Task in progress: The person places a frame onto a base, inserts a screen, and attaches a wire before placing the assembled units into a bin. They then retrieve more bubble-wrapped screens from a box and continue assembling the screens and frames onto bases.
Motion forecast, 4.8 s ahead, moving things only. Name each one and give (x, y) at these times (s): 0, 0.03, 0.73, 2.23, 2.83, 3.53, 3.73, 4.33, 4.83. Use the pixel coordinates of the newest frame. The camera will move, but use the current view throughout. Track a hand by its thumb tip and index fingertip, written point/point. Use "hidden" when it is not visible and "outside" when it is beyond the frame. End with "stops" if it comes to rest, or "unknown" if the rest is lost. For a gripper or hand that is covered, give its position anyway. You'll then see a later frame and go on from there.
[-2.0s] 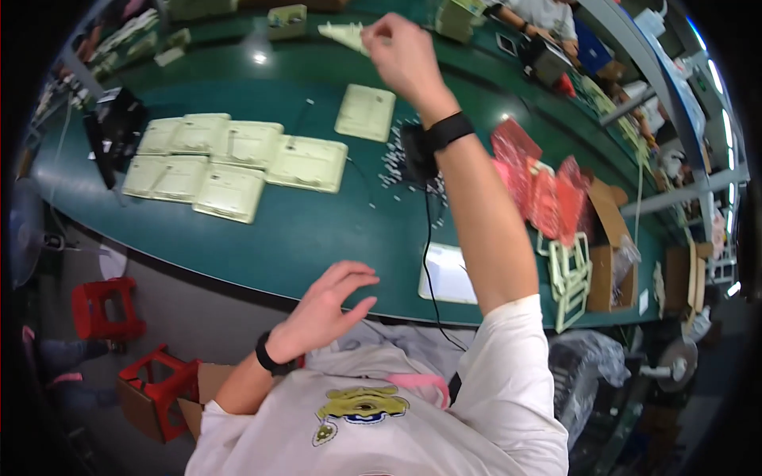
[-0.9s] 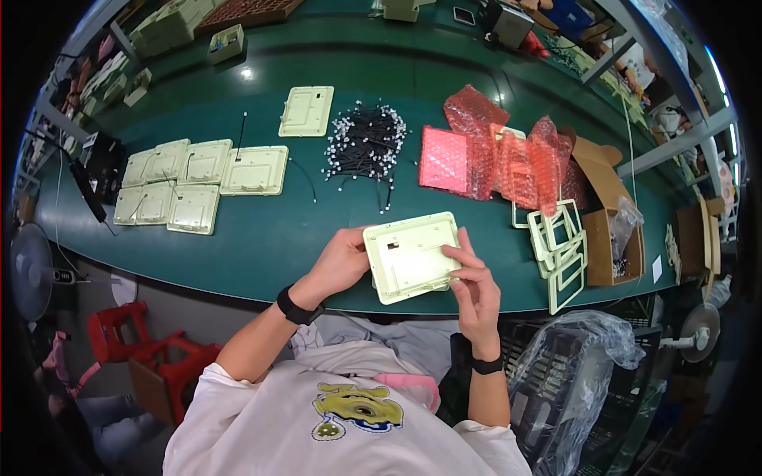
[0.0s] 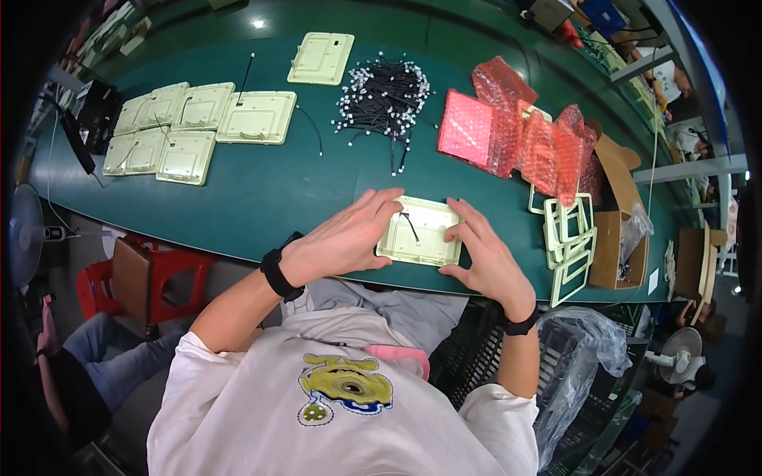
pale green plastic back cover: (420, 231) (420, 231) (420, 232) (238, 158) stops
pale green plastic frame: hidden hidden hidden hidden hidden (635, 219) (639, 258) (436, 252) (428, 232)
pale green plastic frame: hidden hidden hidden hidden hidden (573, 258) (577, 261) (324, 219) (334, 225)
left hand: (384, 259)/(398, 212) (384, 259)/(398, 212) (383, 257)/(401, 210) (261, 232)/(261, 222) (515, 275)/(517, 269) (554, 287)/(557, 282) (547, 281)/(557, 278) (282, 205)/(286, 191) (290, 210)/(283, 189)
right hand: (445, 269)/(453, 240) (446, 270)/(453, 239) (450, 268)/(453, 234) (282, 185)/(291, 145) (552, 223)/(562, 213) (652, 268)/(651, 250) (655, 290)/(656, 272) (415, 229)/(409, 223) (462, 153)/(480, 146)

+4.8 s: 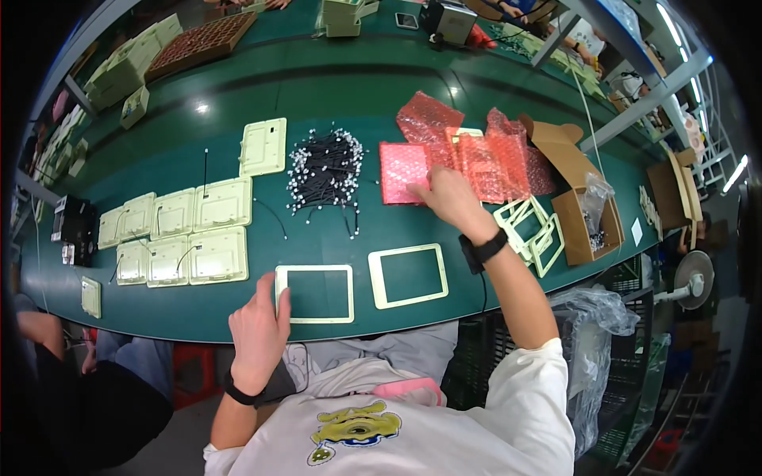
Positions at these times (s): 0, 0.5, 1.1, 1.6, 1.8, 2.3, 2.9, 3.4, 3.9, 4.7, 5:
white screen panel: hidden hidden (373, 174) (366, 155) (384, 155) (453, 188) (412, 240) (379, 266) (373, 265) (400, 275) (398, 274)
white screen panel: hidden hidden hidden hidden hidden hidden (408, 234) (379, 259) (374, 259) (310, 294) (317, 292)
pink bubble wrap sleeve: (405, 173) (395, 171) (401, 172) (408, 162) (424, 161) (396, 168) (378, 186) stops
left hand: (273, 292)/(262, 276) (405, 165)/(372, 161) (380, 152)/(380, 158) (348, 140)/(352, 148) (364, 138)/(371, 143) (381, 148)/(385, 148) (412, 252)/(401, 184) (378, 277)/(371, 214) (374, 278)/(368, 217) (304, 322)/(318, 273) (311, 318)/(326, 277)
right hand: (408, 196)/(423, 184) (403, 185)/(412, 178) (410, 186)/(421, 175) (430, 196)/(440, 194) (418, 182)/(437, 167) (457, 213)/(436, 181) (410, 295)/(409, 211) (386, 314)/(381, 234) (380, 316)/(380, 236) (435, 295)/(402, 263) (435, 297)/(399, 264)

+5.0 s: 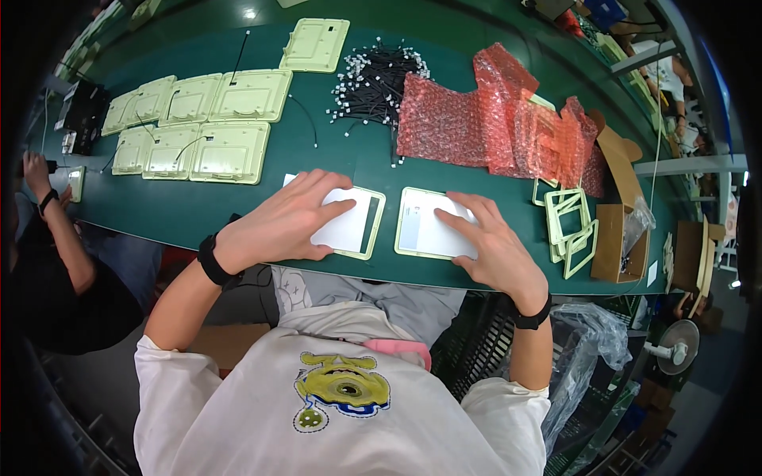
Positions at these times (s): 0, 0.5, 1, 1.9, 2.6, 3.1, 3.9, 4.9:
white screen panel: (335, 218) (351, 224) (352, 228) (344, 230) (341, 229) (345, 229) (337, 234) (337, 234)
black wire with white connectors: hidden hidden hidden hidden hidden hidden (397, 142) (459, 186)
left hand: (320, 247)/(351, 204) (336, 255)/(367, 214) (345, 271)/(378, 222) (314, 233)/(315, 193) (307, 207)/(316, 189) (316, 236)/(319, 211) (355, 134)/(349, 128) (352, 138)/(358, 137)
right hand: (463, 261)/(439, 213) (460, 265)/(436, 216) (381, 278)/(397, 231) (383, 278)/(390, 211) unknown

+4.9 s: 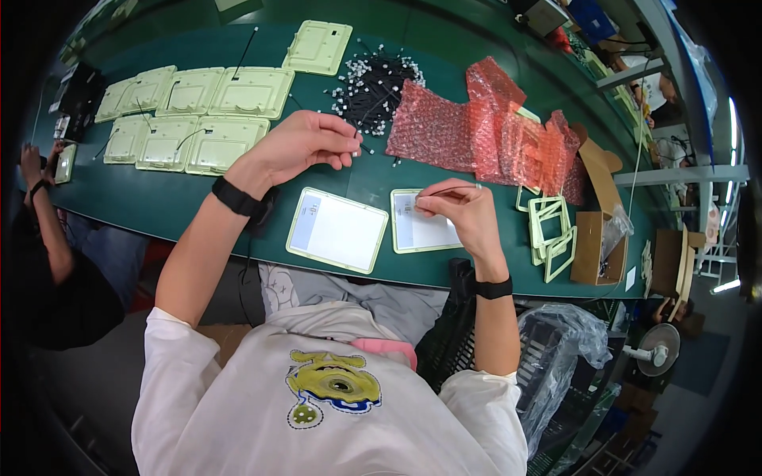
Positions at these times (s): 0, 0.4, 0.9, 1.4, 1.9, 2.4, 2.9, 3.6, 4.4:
black wire with white connectors: (355, 129) (316, 163) (304, 165) (289, 169) (292, 202) (280, 210) (284, 207) (301, 225) (288, 226)
black wire with white connectors: (450, 189) (436, 197) (428, 207) (424, 208) (418, 198) stops
left hand: (351, 140)/(357, 139) (323, 192)/(325, 187) (313, 201)/(316, 194) (305, 206)/(308, 198) (320, 227)/(320, 217) (315, 224)/(319, 216) (307, 209)/(309, 204) (312, 216)/(312, 210) (304, 216)/(303, 208)
right hand: (424, 200)/(423, 195) (418, 206)/(419, 198) (418, 207)/(418, 200) (419, 209)/(414, 191) (347, 232)/(336, 226) (336, 232)/(331, 229) (351, 268)/(348, 248) (355, 274)/(349, 256) (349, 272)/(343, 253)

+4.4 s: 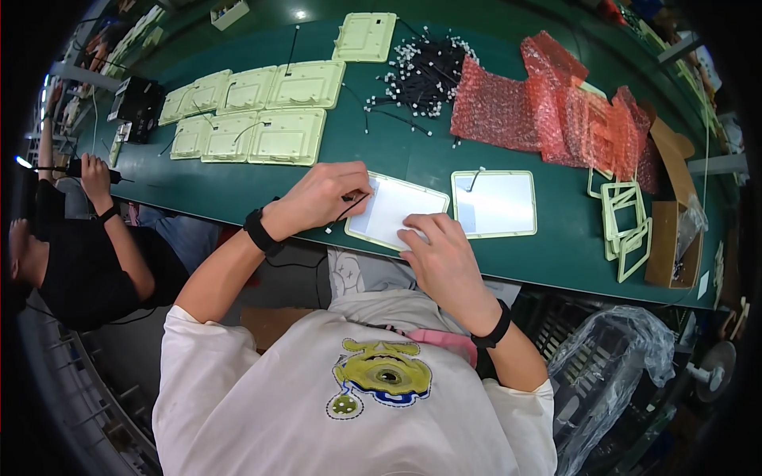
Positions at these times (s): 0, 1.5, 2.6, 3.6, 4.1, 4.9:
pale green plastic back cover: (364, 37) (367, 17) outside (375, 210) (375, 215) (376, 218)
black wire with white connectors: (349, 209) (348, 185) (344, 163) (347, 186) stops
left hand: (365, 200)/(363, 192) (370, 194)/(374, 190) (360, 166)/(376, 164) (348, 224)/(360, 181) (350, 238)/(362, 193) (356, 244)/(366, 195)
right hand: (410, 257)/(403, 237) (348, 40)/(390, 15) (345, 53)/outside (410, 248)/(393, 195) (408, 254)/(391, 202) (409, 255)/(388, 199)

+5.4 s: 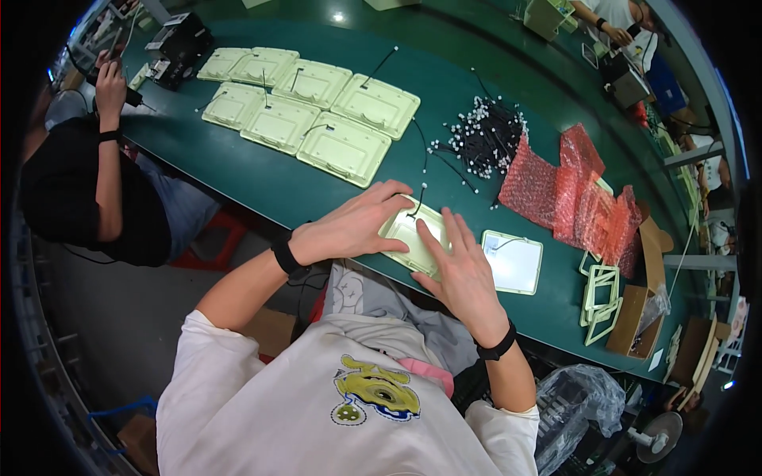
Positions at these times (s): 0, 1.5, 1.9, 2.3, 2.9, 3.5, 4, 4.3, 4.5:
pale green plastic back cover: (416, 236) (360, 173) (360, 173) (360, 173) (360, 173) hidden hidden hidden hidden
pale green plastic frame: (512, 262) (512, 262) (510, 265) (474, 263) (468, 249) stops
white screen panel: (512, 262) (512, 262) (510, 266) (474, 263) (468, 249) stops
large clear plastic bag: (574, 407) (574, 407) (574, 407) (574, 407) (574, 407) (574, 407) (574, 407) (544, 414) (541, 415)
left hand: (399, 249)/(409, 210) (340, 237)/(344, 218) (471, 285)/(502, 231) (433, 277)/(470, 221) (416, 274)/(428, 234) outside (422, 444)/(425, 442) (430, 370)/(426, 362) (440, 369)/(441, 367)
right hand: (422, 274)/(423, 223) (383, 230)/(392, 190) (580, 297)/(596, 292) (583, 254)/(592, 247) (414, 411)/(408, 403) outside (524, 410)/(535, 398) (521, 419)/(529, 414) (521, 387)/(535, 374)

